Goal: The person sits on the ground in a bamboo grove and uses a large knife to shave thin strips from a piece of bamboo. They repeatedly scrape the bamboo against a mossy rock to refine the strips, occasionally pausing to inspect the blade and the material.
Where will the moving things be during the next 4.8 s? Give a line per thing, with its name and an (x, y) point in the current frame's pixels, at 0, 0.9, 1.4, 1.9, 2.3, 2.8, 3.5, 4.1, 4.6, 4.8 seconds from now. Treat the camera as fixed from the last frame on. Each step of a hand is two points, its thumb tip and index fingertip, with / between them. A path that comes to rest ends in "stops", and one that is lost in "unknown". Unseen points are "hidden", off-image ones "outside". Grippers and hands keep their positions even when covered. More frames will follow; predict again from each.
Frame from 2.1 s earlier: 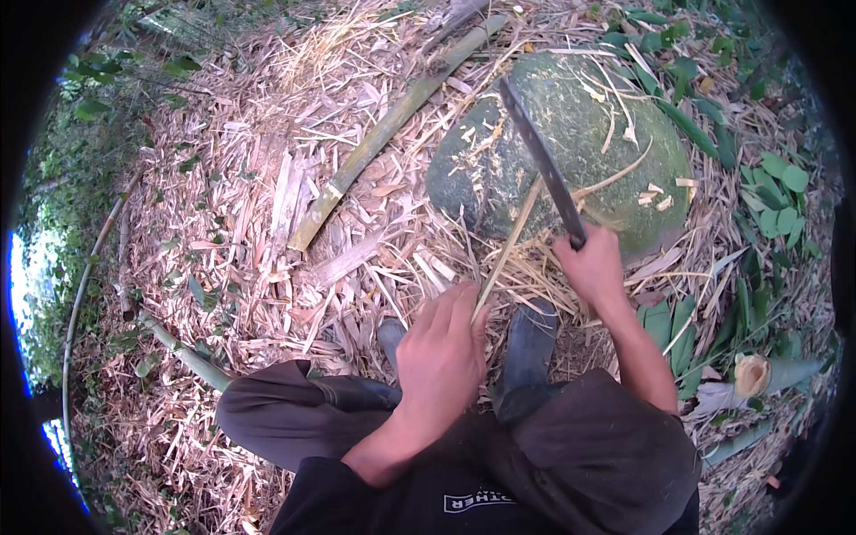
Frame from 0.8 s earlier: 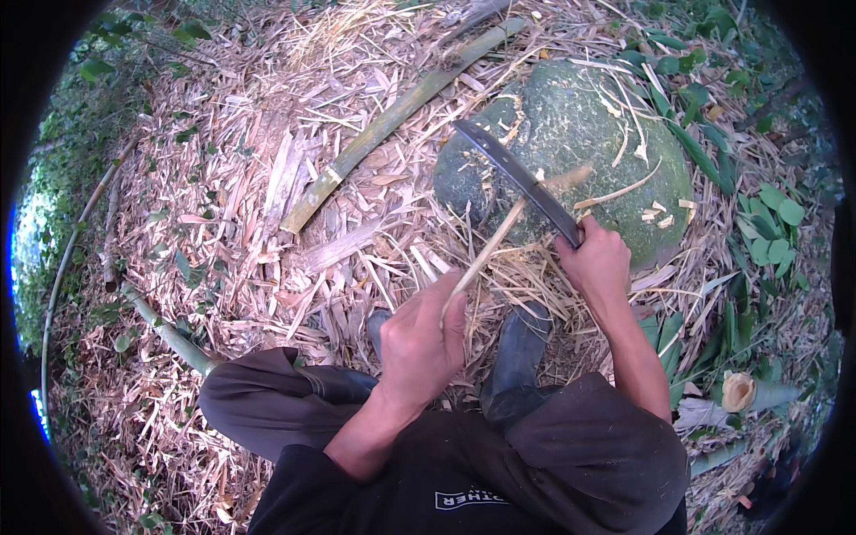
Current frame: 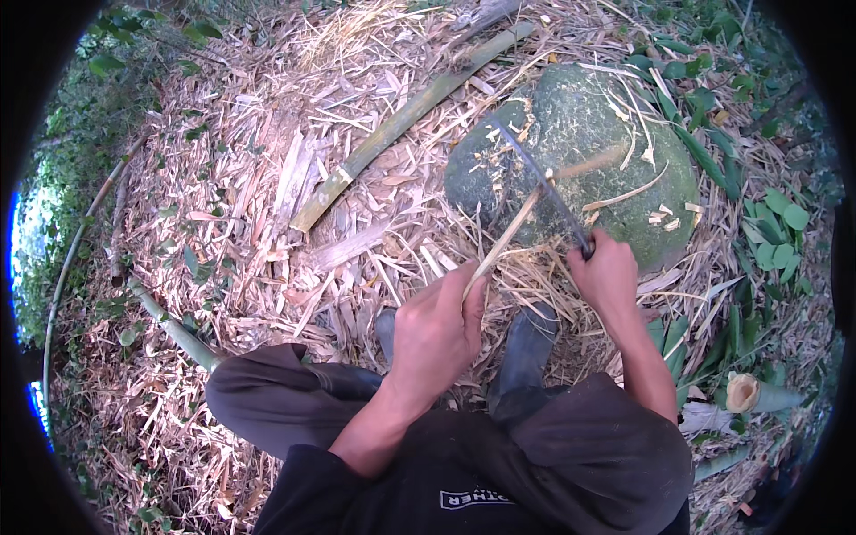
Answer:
large dark knife with holes in blade: (551, 195) (553, 215) (494, 246) (493, 236) (514, 202) (530, 184) (571, 190) (576, 191) (561, 182) (556, 190)
short thin bamboo strip: (503, 242) (504, 250) (503, 240) (503, 244) (498, 238) (490, 223) hidden hidden hidden hidden
left hand: (476, 281)/(475, 269) (485, 281)/(481, 261) (474, 292)/(467, 273) (477, 282)/(469, 277) (473, 276)/(463, 281) (454, 248)/(445, 239) (519, 72)/(525, 102) (570, 39)/(577, 91) (508, 35)/(523, 85) (509, 62)/(520, 106)
right hand: (575, 250)/(591, 250) (574, 273)/(588, 267) (540, 295)/(552, 284) (545, 276)/(558, 275) (551, 256)/(563, 255) (558, 238)/(567, 243) (559, 236)/(559, 232) (570, 219)/(572, 228) (563, 225)/(565, 234) (558, 233)/(563, 237)

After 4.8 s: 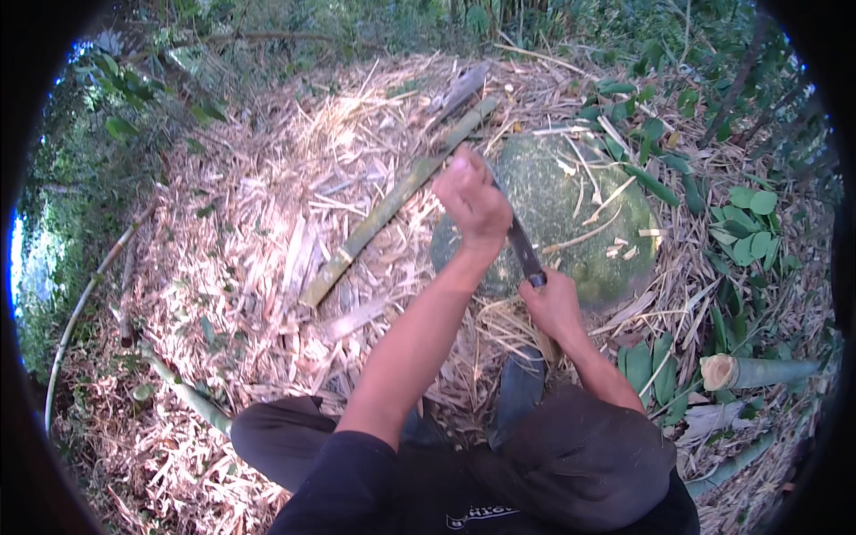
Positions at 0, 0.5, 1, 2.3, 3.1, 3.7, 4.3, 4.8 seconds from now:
large dark knife with holes in blade: (522, 247) (530, 235) (525, 236) (522, 234) (563, 196) (524, 205) (518, 222) (515, 233)
left hand: (457, 160)/(472, 189) (456, 149)/(473, 179) (438, 185)/(459, 210) (480, 199)/(488, 223) (458, 159)/(467, 188) (443, 149)/(456, 178) (451, 164)/(468, 191) (416, 172)/(432, 199)
right hand: (528, 282)/(534, 285) (535, 278)/(542, 279) (528, 282)/(537, 279) (534, 284)/(541, 277) (540, 261)/(546, 257) (532, 271)/(541, 270) (527, 273)/(535, 265) (533, 289)/(544, 279)

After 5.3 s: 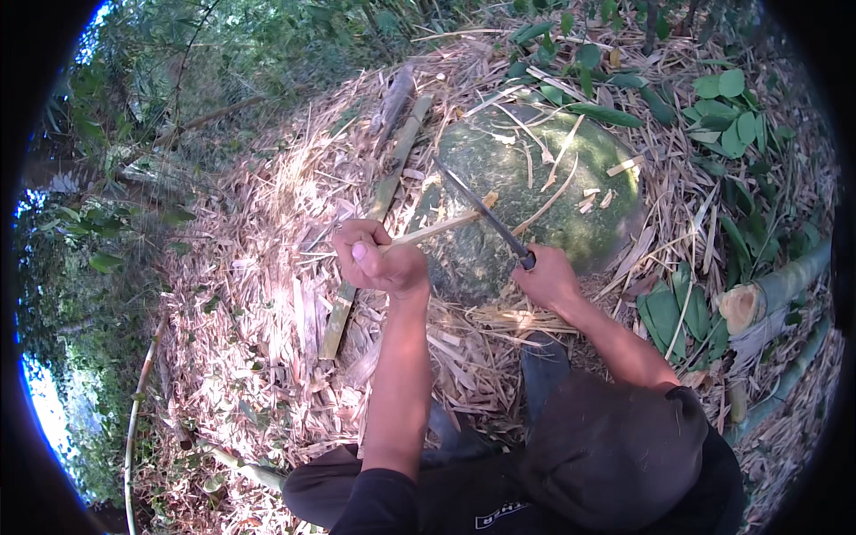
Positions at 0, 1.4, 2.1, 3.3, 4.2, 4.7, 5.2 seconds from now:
large dark knife with holes in blade: (494, 222) (460, 217) (489, 217) (528, 299) (335, 496) stops
short thin bamboo strip: (427, 233) (431, 241) (434, 233) (270, 425) (320, 323) (353, 340) (376, 339)
left hand: (357, 239)/(377, 243) (369, 253)/(389, 253) (350, 240)/(378, 247) (176, 397)/(199, 409) (274, 328)/(290, 311) (315, 332)/(329, 316) (332, 330)/(346, 324)
right hand: (517, 270)/(528, 266) (498, 266)/(508, 261) (515, 262)/(523, 253) (576, 297)/(583, 264) (381, 329)/(406, 365) (412, 352)/(432, 383) (421, 358)/(443, 369)

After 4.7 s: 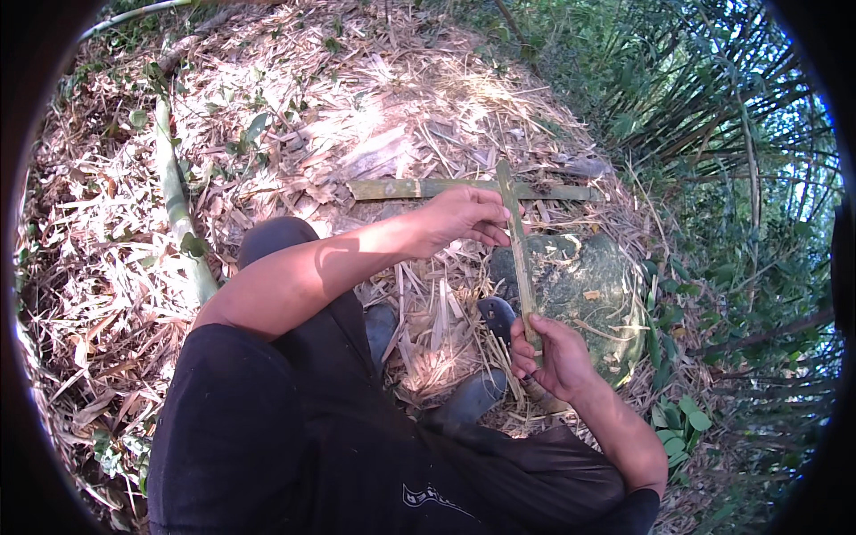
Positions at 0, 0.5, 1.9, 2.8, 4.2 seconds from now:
short thin bamboo strip: (519, 251) (519, 268) (499, 263) (504, 265) (487, 347)
left hand: (508, 212)/(516, 218) (509, 225)/(512, 234) (490, 192)/(499, 198) (492, 194)/(509, 196) (498, 334)/(499, 336)
right hand: (536, 305)/(520, 333) (525, 312)/(517, 331) (501, 342)/(495, 330) (504, 335)/(505, 340) (441, 429)/(436, 341)

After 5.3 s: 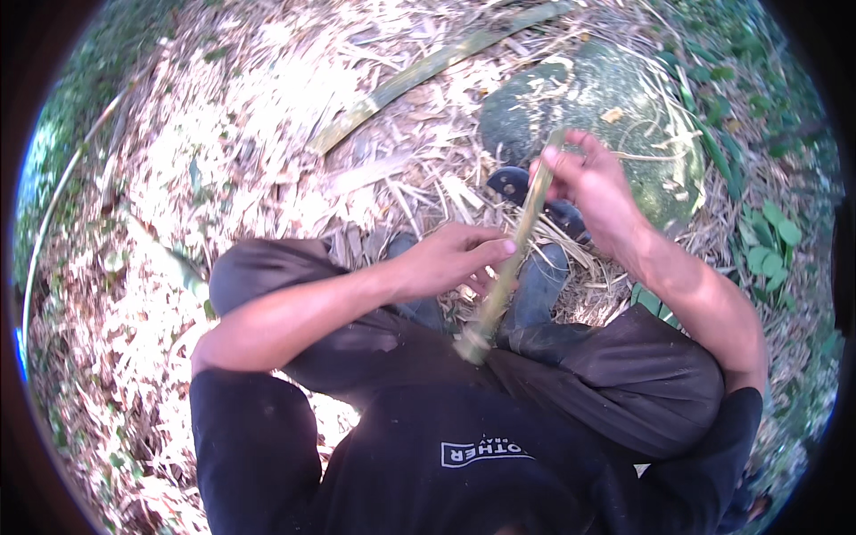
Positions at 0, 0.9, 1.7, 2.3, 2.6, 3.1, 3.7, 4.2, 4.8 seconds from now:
large dark knife with holes in blade: (562, 214) (553, 220) (602, 239) (532, 119) (535, 121) (514, 134) (485, 164) (564, 127) (478, 173)
short thin bamboo strip: (516, 247) (485, 90) (565, 108) (556, 135) (561, 146) (544, 142) (539, 148) (525, 143) (527, 155)
left hand: (511, 243)/(515, 256) (394, 74)/(405, 69) (543, 93)/(524, 84) (522, 149)/(519, 123) (519, 170)/(522, 144) (502, 154)/(489, 146) (497, 170)/(482, 158) (482, 164)/(466, 155) (484, 181)/(469, 168)
right hand: (550, 149)/(551, 141) (587, 258)/(593, 235) (606, 293)/(620, 279) (594, 216)/(603, 198) (581, 208)/(595, 198) (559, 203)/(569, 198) (556, 202)/(562, 197) (573, 189)/(578, 192) (549, 209)/(551, 198)

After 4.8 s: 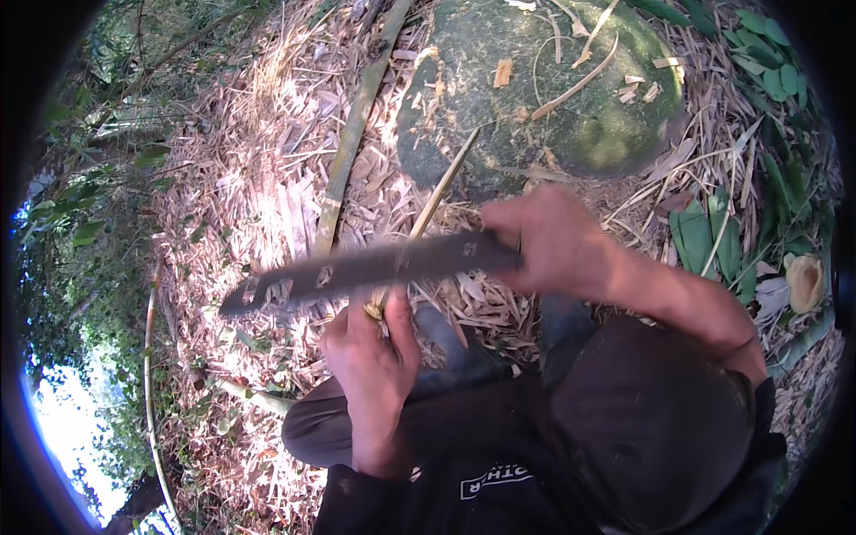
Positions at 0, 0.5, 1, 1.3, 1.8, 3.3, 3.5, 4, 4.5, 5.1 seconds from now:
large dark knife with holes in blade: (401, 262) (481, 133) (456, 184) (494, 140) (501, 142) (454, 180) (459, 188) (456, 185) (499, 150) (435, 302)
short thin bamboo strip: (423, 221) (415, 223) (413, 228) (423, 228) (420, 226) (420, 220) (423, 224) (422, 221) (432, 234) (461, 234)
left hand: (392, 288)/(376, 282) (385, 283)/(373, 288) (382, 287)/(372, 291) (400, 289)/(390, 306) (392, 287)/(381, 256) (369, 271)/(384, 270) (374, 276)/(388, 274) (369, 273)/(384, 272) (405, 277)/(399, 264) (465, 296)/(446, 314)
right hand: (492, 247)/(493, 227) (528, 198)/(537, 193) (521, 216)/(529, 207) (543, 186)/(552, 178) (544, 187)/(558, 183) (515, 216)/(521, 208) (513, 213)/(518, 204) (527, 207)/(530, 203) (542, 195)/(551, 193) (515, 265)/(521, 243)

